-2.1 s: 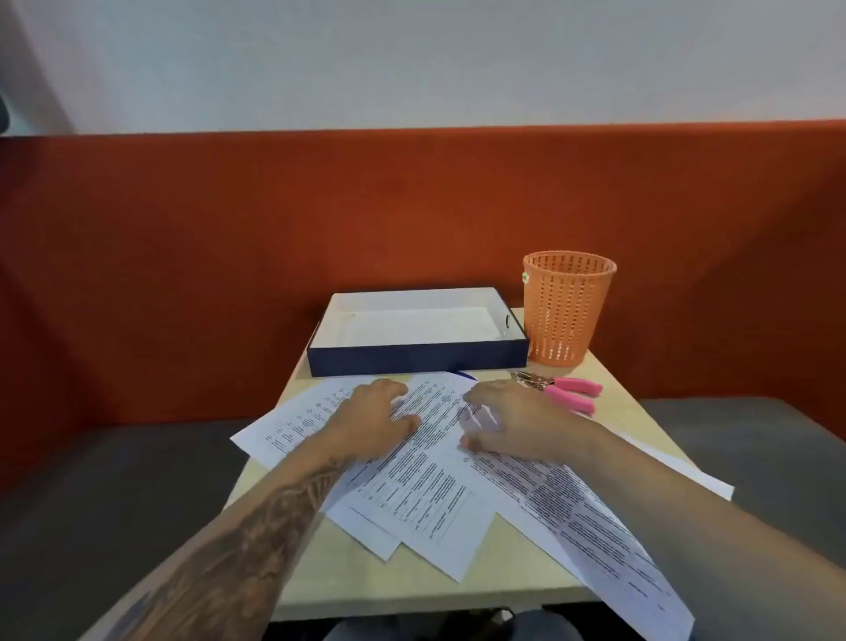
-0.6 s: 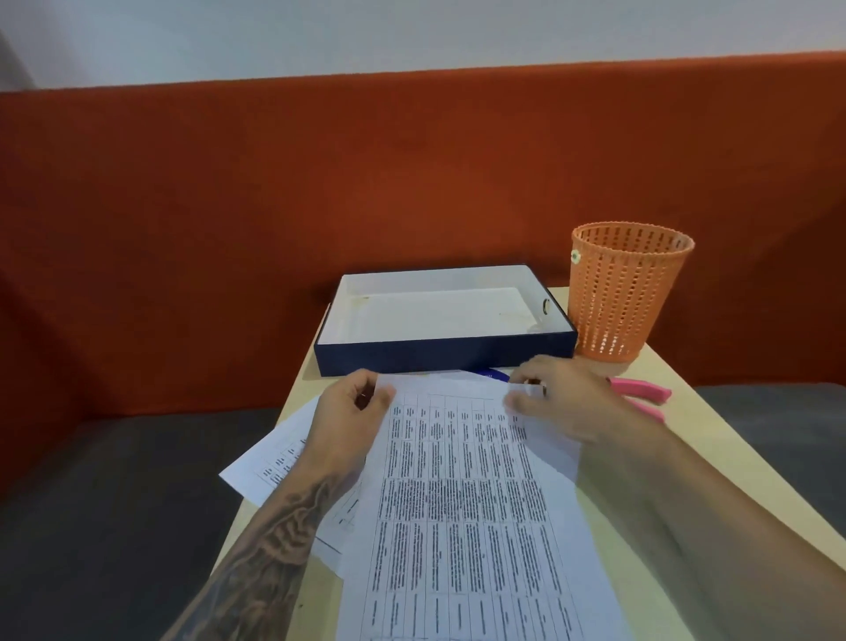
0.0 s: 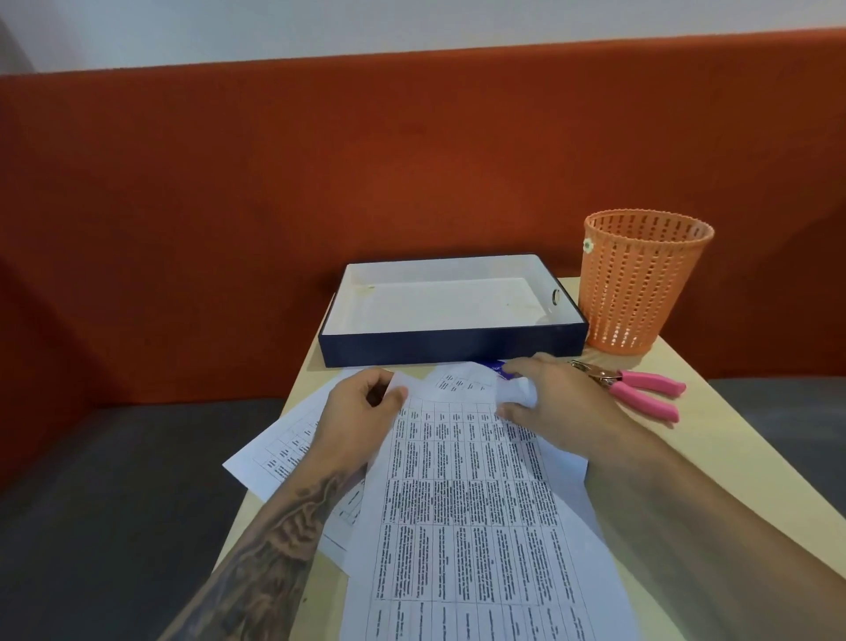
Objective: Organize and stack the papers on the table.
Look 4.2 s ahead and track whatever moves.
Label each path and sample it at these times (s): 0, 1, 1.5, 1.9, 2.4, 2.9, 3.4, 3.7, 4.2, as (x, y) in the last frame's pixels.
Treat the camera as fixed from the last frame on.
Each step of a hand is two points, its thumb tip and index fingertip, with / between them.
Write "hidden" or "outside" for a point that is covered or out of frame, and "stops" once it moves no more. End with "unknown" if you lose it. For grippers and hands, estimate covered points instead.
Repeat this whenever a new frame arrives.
stack of printed papers: (469, 505) (455, 424) (432, 387) (404, 377) (374, 381) (410, 395) (448, 393) (446, 296) (455, 322)
single printed sheet: (280, 459) (280, 459) (280, 459) (409, 459) (525, 459) (515, 300) hidden hidden hidden
left hand: (402, 388)/(411, 394) (375, 354)/(367, 333) (351, 359)/(360, 342) (335, 356)/(343, 345) (324, 361)/(328, 352) (338, 368)/(343, 355) (369, 360)/(375, 344) (363, 271)/(361, 264) (369, 264)/(374, 252)
right hand: (497, 406)/(502, 369) (511, 360)/(500, 349) (522, 336)/(497, 355) unknown

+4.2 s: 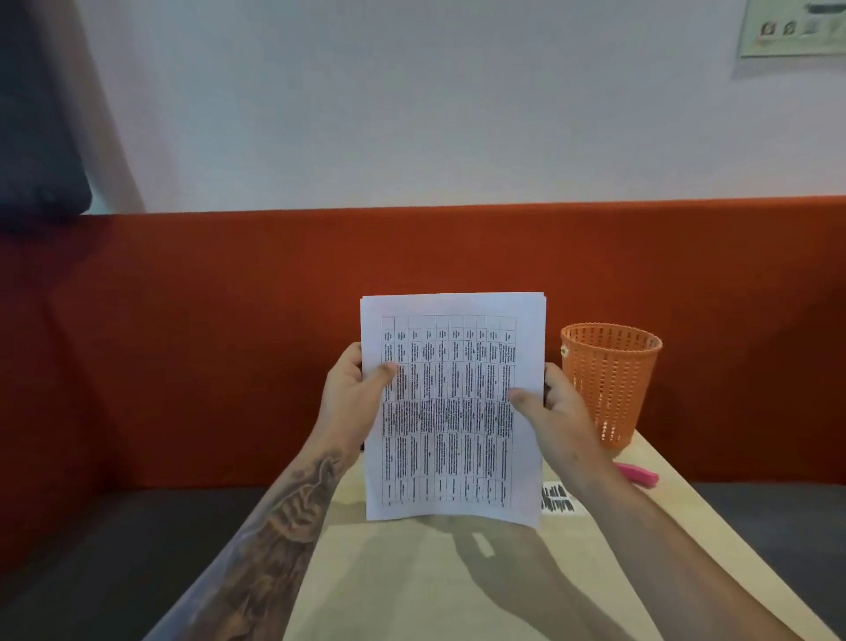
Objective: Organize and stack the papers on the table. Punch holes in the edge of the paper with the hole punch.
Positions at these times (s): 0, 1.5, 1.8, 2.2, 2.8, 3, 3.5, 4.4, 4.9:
stack of printed papers: (452, 410) (412, 522) (421, 539) (406, 553) (395, 562) (396, 562) (402, 560) stops
pink-handled hole punch: (632, 473) (632, 473) (632, 473) (591, 465) (523, 459) (517, 460) (518, 461) (512, 465) (512, 468)
left hand: (389, 363)/(393, 354) (430, 439)/(422, 442) (461, 426)/(454, 445) (448, 453)/(448, 468) (446, 457)/(435, 478) (449, 454)/(437, 474) (453, 451)/(446, 478) (458, 452)/(442, 478) (462, 457)/(448, 483)
right hand: (511, 390)/(508, 368) (510, 470)/(492, 455) (496, 483)/(481, 476) (583, 466)/(600, 462) (527, 444)/(521, 486) (525, 445)/(518, 492) (516, 444)/(517, 476) (503, 449)/(515, 477) (499, 448)/(523, 487)

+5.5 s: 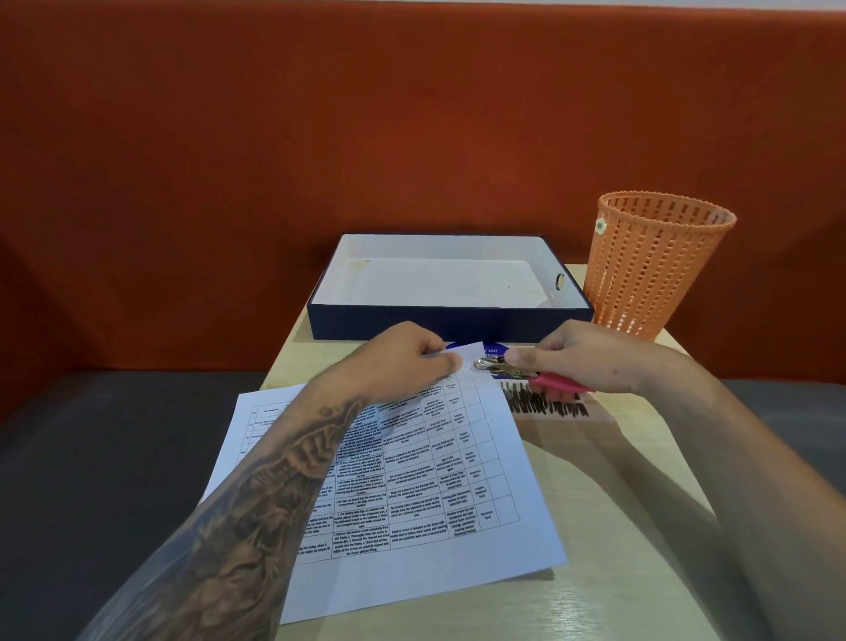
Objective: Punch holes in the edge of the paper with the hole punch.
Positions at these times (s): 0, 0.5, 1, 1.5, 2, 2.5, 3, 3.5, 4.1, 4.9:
stack of printed papers: (386, 469) (386, 473) (384, 473) (384, 469) (382, 468) (377, 463) (378, 463) (375, 464) (373, 464) (369, 453)
pink-handled hole punch: (531, 374) (534, 380) (534, 380) (535, 378) (547, 391) (553, 404) (552, 406) (549, 409) (547, 411) (563, 395)
left hand: (461, 355)/(444, 382) (463, 361)/(453, 384) (463, 366)/(448, 376) (460, 359)/(445, 369) (455, 348)/(440, 357) (448, 343)/(433, 351) (449, 340)/(433, 351) (446, 342)/(431, 352) (445, 347)/(433, 356) (441, 330)/(426, 340)
right hand: (506, 348)/(535, 389) (507, 347)/(542, 390) (507, 351)/(542, 389) (512, 345)/(546, 389) (518, 357)/(551, 402) (521, 371)/(555, 420) (527, 378)/(555, 424) (530, 381)/(557, 426) (528, 383)/(554, 422) (535, 361)/(567, 410)

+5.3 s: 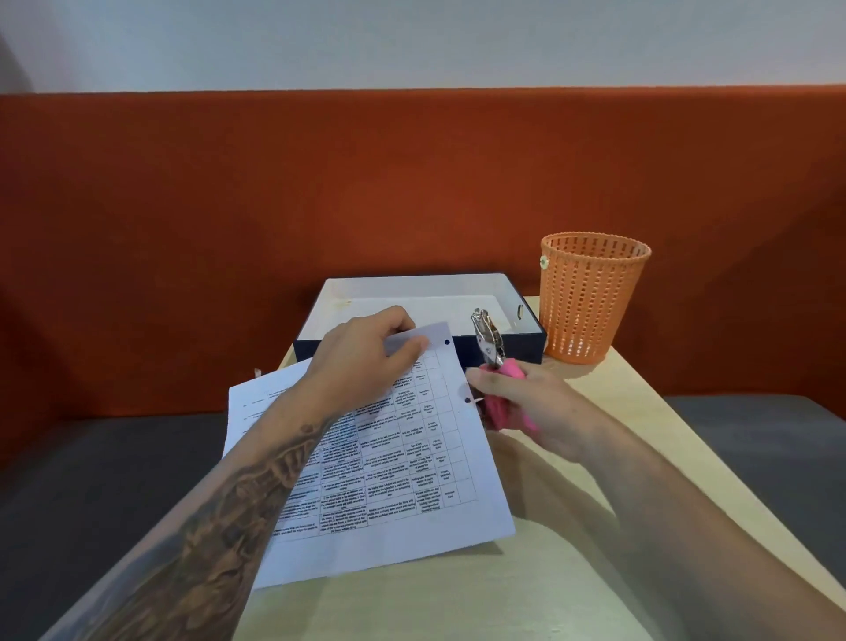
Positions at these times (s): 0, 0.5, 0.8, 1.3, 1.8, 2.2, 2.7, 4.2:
stack of printed papers: (364, 449) (371, 434) (389, 346) (401, 334) (346, 361) (336, 361) (338, 360) (339, 371)
pink-handled hole punch: (502, 370) (499, 371) (536, 342) (517, 332) (495, 423) (491, 426) (488, 429) (482, 443)
left hand: (423, 335)/(405, 344) (415, 324)/(405, 300) (454, 471)/(444, 512) (414, 381)/(410, 351) (396, 373)/(386, 364) (393, 369)/(385, 361) (396, 372)/(388, 366) (394, 397)/(387, 394)
right hand: (463, 379)/(461, 384) (463, 407)/(453, 386) (482, 363)/(472, 339) (462, 345)/(456, 322) (485, 395)/(474, 445) (475, 404)/(477, 449) (471, 411)/(479, 449) (447, 423)/(480, 466)

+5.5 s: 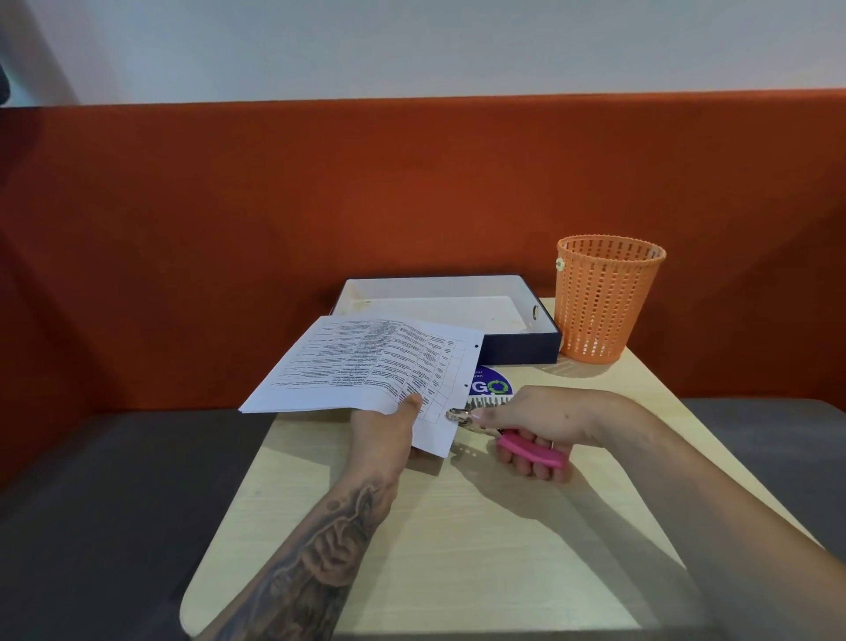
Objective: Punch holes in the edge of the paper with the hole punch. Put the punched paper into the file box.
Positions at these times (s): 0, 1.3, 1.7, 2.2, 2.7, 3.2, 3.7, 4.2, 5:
stack of printed papers: (370, 367) (390, 342) (385, 301) (408, 255) (456, 266) (444, 275) (429, 234) (439, 274) (434, 318)
pink-handled hole punch: (509, 435) hidden (570, 427) stops
left hand: (418, 393)/(410, 381) (440, 379)/(442, 406) (340, 258)/(318, 200) (376, 239)/(382, 230) (407, 259)/(407, 242) (399, 298)/(398, 286) (399, 273)/(397, 266) (352, 296)/(364, 281) (372, 319)/(369, 323)
right hand: (468, 412)/(504, 458) (442, 332)/(435, 312) (439, 266)/(415, 251) (477, 210)/(471, 176) (517, 286)/(513, 268) (514, 315)/(515, 302) (484, 296)/(482, 275) (509, 282)/(505, 274) (491, 308)/(487, 311)

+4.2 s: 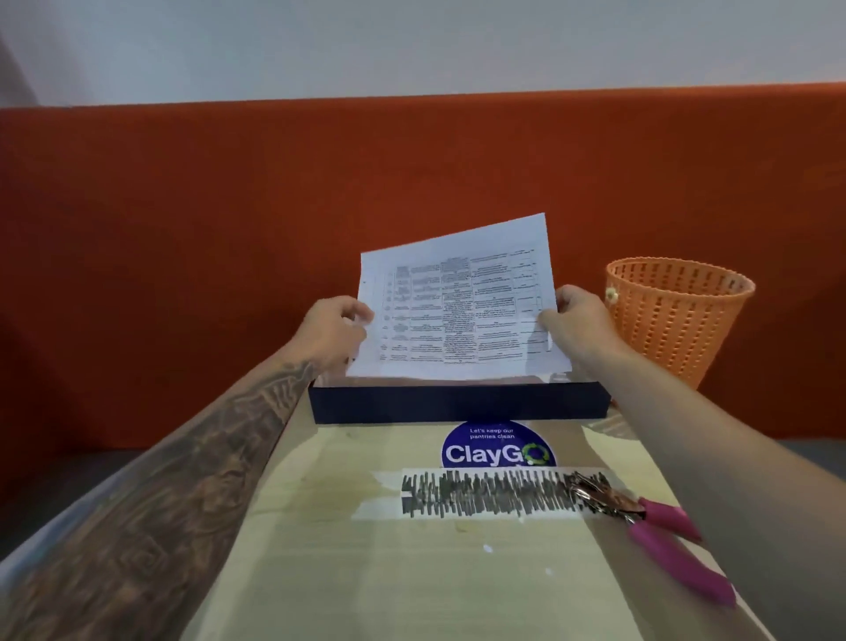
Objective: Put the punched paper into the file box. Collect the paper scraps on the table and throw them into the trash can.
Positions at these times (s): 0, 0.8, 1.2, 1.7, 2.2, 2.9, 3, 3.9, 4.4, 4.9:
stack of printed papers: (457, 307) (451, 359) stops
left hand: (351, 333)/(366, 314) (375, 361)/(372, 364) (451, 414)/(453, 411) (465, 481)/(480, 473) (472, 495)/(488, 488) (479, 496)/(496, 486) (477, 495)/(495, 487) (474, 497)/(493, 492) (595, 511)/(603, 478) (605, 508)/(609, 490)
right hand: (544, 316)/(540, 307) (521, 347)/(516, 349) (527, 436)/(510, 434) (540, 495)/(531, 489) (538, 555)/(530, 547) (518, 496)/(526, 472) (519, 497)/(524, 464) (577, 491)/(567, 457) (628, 469)/(596, 470) (673, 471)/(631, 485)

